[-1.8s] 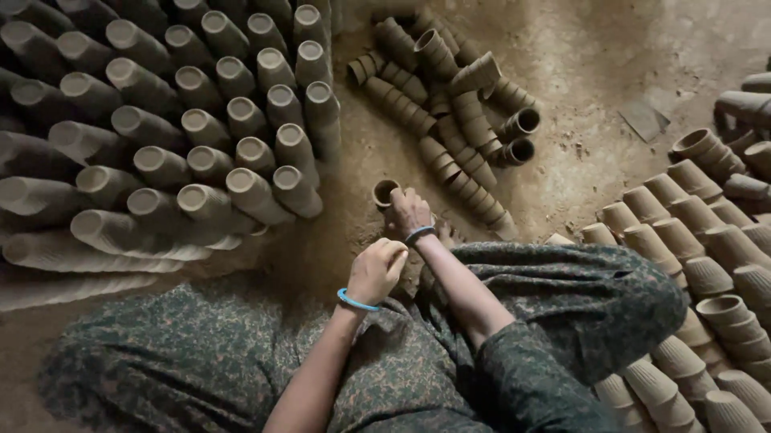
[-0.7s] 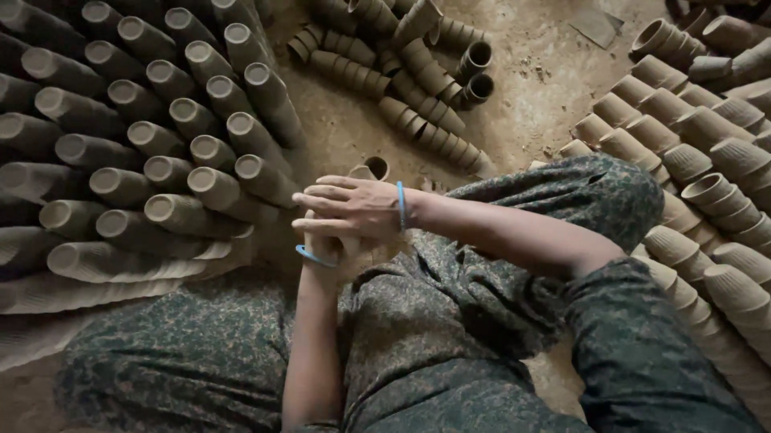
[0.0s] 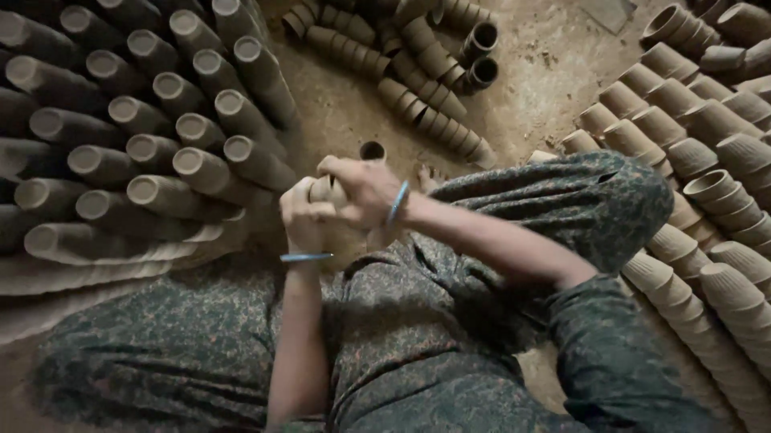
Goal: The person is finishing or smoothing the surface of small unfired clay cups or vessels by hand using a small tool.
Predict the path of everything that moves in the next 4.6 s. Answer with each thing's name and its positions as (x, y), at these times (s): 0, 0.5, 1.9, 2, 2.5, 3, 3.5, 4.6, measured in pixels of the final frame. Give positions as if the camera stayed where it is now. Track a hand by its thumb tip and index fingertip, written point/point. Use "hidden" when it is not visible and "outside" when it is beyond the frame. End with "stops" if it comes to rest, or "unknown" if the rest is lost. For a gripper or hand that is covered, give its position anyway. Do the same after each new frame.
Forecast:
piece of sandpaper: (376, 236) (367, 228) (364, 217) (364, 207) (432, 100) (428, 127) (423, 132) (407, 134)
small clay cup: (328, 192) (336, 198) (341, 187) (341, 191) (341, 164) (285, 129) stops
small clay cup: (372, 153) (372, 153) (372, 153) (372, 153) (372, 153) (372, 153) (372, 153) (388, 118)
left hand: (327, 194)/(319, 191) (320, 190)/(321, 194) (321, 177)/(333, 193) (319, 176)/(331, 192) (326, 162)/(335, 160) (304, 140)/(304, 137) (332, 145)/(328, 126) (360, 122)/(358, 118)
right hand: (317, 214)/(326, 192) (327, 197)/(337, 187) (325, 180)/(335, 173) (329, 162)/(329, 177) (398, 121)/(416, 72) (408, 148)/(410, 81) (407, 157)/(400, 86) (397, 142)/(394, 108)

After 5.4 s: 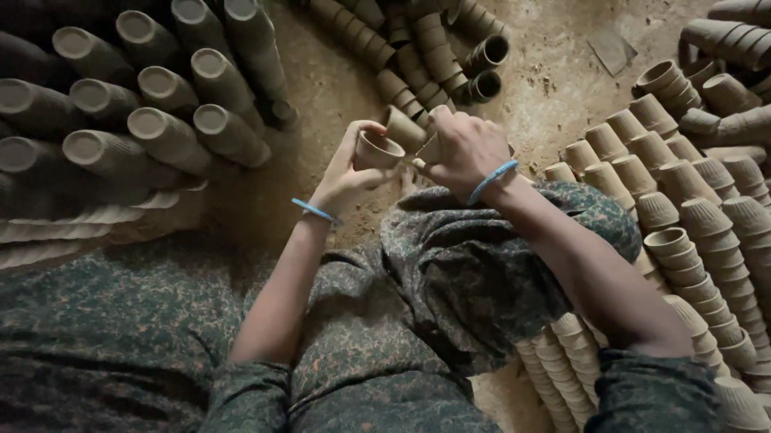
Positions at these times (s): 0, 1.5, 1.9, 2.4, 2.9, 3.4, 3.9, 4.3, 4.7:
piece of sandpaper: (429, 152) (382, 187) (379, 175) (372, 182) (375, 188) (372, 187) (369, 181) (401, 185) (407, 126)
small clay cup: (377, 152) (361, 158) (356, 161) (353, 163) (356, 168) (358, 170) (359, 165) (372, 177) (337, 147)
left hand: (389, 174)/(384, 131) (330, 134)/(347, 147) (340, 142)/(346, 146) (336, 133)/(349, 151) (342, 136)/(355, 151) (349, 141)/(354, 158) (348, 135)/(353, 149) (342, 140)/(364, 151) (307, 118)/(337, 139)
right hand: (415, 161)/(440, 129) (345, 157)/(350, 139) (341, 183)/(351, 134) (335, 192)/(348, 134) (338, 191)/(354, 129) (339, 192)/(358, 126) (342, 182)/(357, 130) (361, 120)/(358, 148) (371, 134)/(394, 87)

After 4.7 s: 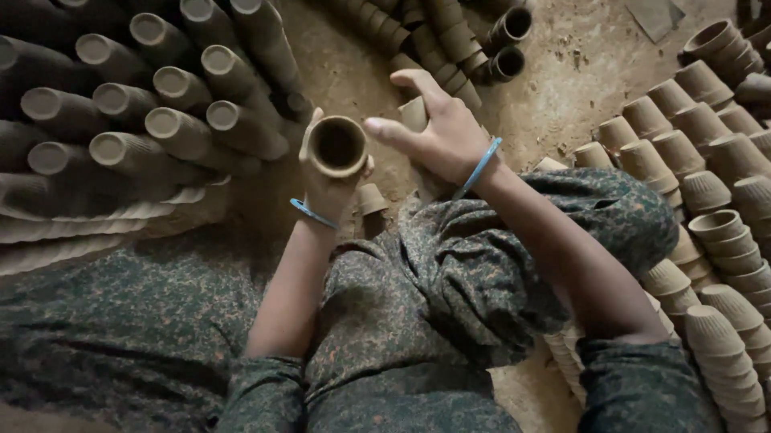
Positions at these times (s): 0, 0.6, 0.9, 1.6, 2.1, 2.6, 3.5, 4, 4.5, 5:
piece of sandpaper: (414, 118) (412, 118) (405, 122) (403, 129) (399, 142) (374, 201) (386, 203) (393, 203) (409, 197) (411, 200)
small clay cup: (337, 147) (302, 91) (305, 99) (296, 105) stops
small clay cup: (371, 200) (371, 200) (371, 200) (371, 200) (373, 187) (354, 176) (353, 183) (363, 174) (372, 181) (377, 184)
left hand: (315, 116)/(345, 136) (294, 92)/(298, 84) (296, 82)/(294, 87) (341, 124)/(336, 117) (364, 169)/(366, 169) (359, 138)/(376, 139) (346, 137)/(363, 140) (338, 139)/(353, 146) (346, 145)/(348, 156) (345, 143)/(349, 159)
right hand: (375, 130)/(400, 78) (370, 135)/(401, 48) (363, 140)/(396, 48) (361, 146)/(395, 52) (363, 161)/(392, 63) (343, 212)/(336, 136) (336, 215)/(341, 125) (350, 155)/(353, 136) (359, 141)/(354, 151) (360, 149)/(358, 144)

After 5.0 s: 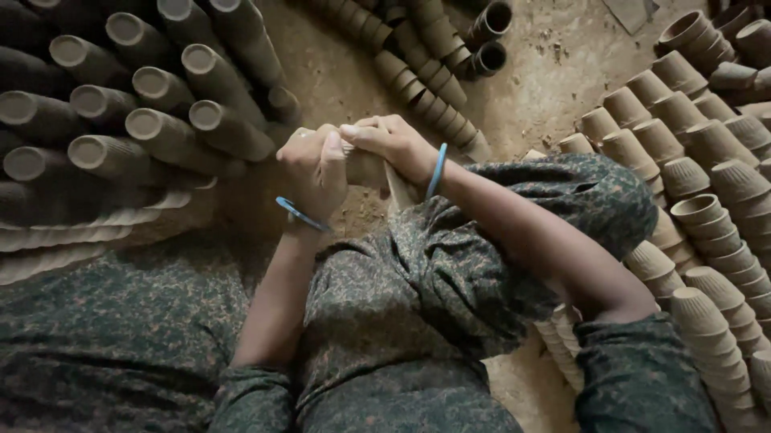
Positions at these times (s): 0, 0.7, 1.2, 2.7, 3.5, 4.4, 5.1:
piece of sandpaper: (400, 186) (399, 185) (403, 180) (500, 98) (450, 140) (479, 166) (453, 185)
small clay cup: (363, 166) (362, 164) (374, 162) (289, 112) (280, 107) stops
small clay cup: hidden hidden hidden hidden hidden (385, 140) (316, 189)
small clay cup: hidden hidden hidden hidden hidden (396, 144) (364, 175)
short stack of nested clay cups: (463, 132) (463, 132) (463, 132) (463, 132) (463, 132) (417, 144) (383, 169)
left hand: (331, 130)/(336, 147) (335, 135)/(343, 138) (341, 131)/(351, 139) (283, 95)/(281, 95) (342, 154)/(345, 149) (382, 164)/(362, 132) (308, 179)/(305, 183)
right hand: (346, 137)/(345, 134) (352, 139)/(351, 141) (354, 129)/(346, 134) (468, 57)/(493, 26) (441, 144)/(456, 116) (434, 169)/(438, 148) (384, 157)/(398, 120)

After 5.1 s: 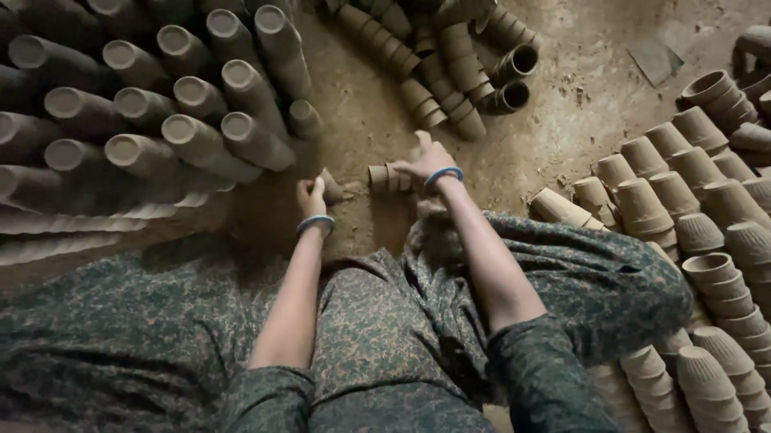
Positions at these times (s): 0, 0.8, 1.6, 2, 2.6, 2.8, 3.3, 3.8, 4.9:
piece of sandpaper: (464, 201) (400, 240) (389, 237) (386, 233) (390, 220) (397, 202) (442, 158) (460, 127) (426, 132)
small clay cup: (328, 186) (360, 188) (344, 180) (355, 187) (369, 185) (374, 200) (327, 92) (306, 100) (318, 102)
small clay cup: (377, 179) hidden hidden hidden hidden hidden (384, 171) (384, 171) (364, 146)
short stack of nested clay cups: (399, 178) (447, 179) stops
left hand: (321, 176)/(318, 179) (366, 171)/(369, 173) (328, 145)/(349, 146) (332, 155)/(344, 170) (340, 151)/(347, 173) (349, 163)/(346, 172) (316, 83)/(306, 70) (298, 92)/(303, 88) (329, 130)/(331, 124)
right hand: (399, 165)/(417, 131) (332, 210)/(334, 150) (336, 187)/(352, 115) (337, 188)/(345, 155) (347, 187)/(356, 159) (362, 147)/(353, 179) (417, 83)/(395, 99) (422, 135)/(421, 95) (391, 142)/(413, 97)

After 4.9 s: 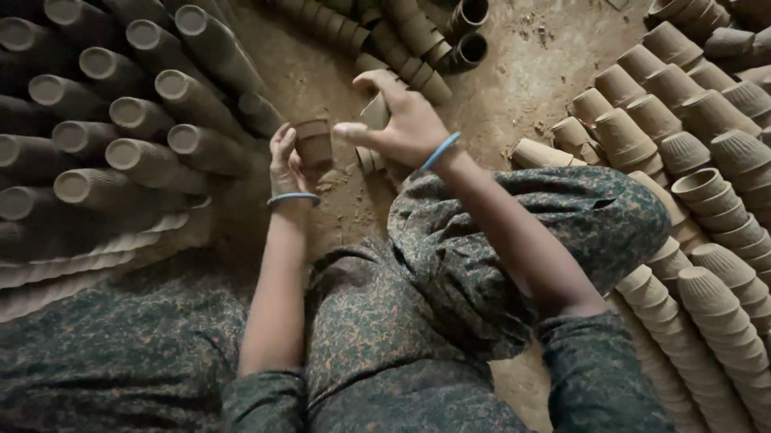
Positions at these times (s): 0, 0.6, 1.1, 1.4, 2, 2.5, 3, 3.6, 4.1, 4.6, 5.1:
piece of sandpaper: (376, 115) (373, 218) (374, 222) (372, 220) (373, 199) (375, 191) (371, 195) (387, 173) (402, 108) (401, 108) (396, 117)
small clay cup: (312, 143) (325, 176) (327, 176) (322, 174) (329, 178) (330, 188) (334, 183) (287, 172) (267, 84) (269, 92) (254, 76)
left hand: (287, 132)/(288, 126) (306, 154)/(318, 166) (318, 160)/(321, 178) (297, 152)/(304, 166) (306, 148)/(312, 162) (308, 158)/(315, 166) (306, 151)/(320, 160) (271, 144)/(301, 155) (278, 86)/(265, 64) (268, 83)/(266, 83) (288, 55)/(282, 45)
right hand: (340, 133)/(355, 81) (314, 184)/(320, 152) (314, 197)/(323, 156) (315, 165)/(316, 151) (325, 148)/(323, 155) (323, 146)/(321, 174) (317, 154)/(317, 157) (338, 120)/(333, 138) (355, 130)/(360, 61) (356, 136)/(367, 51) (352, 143)/(362, 58)

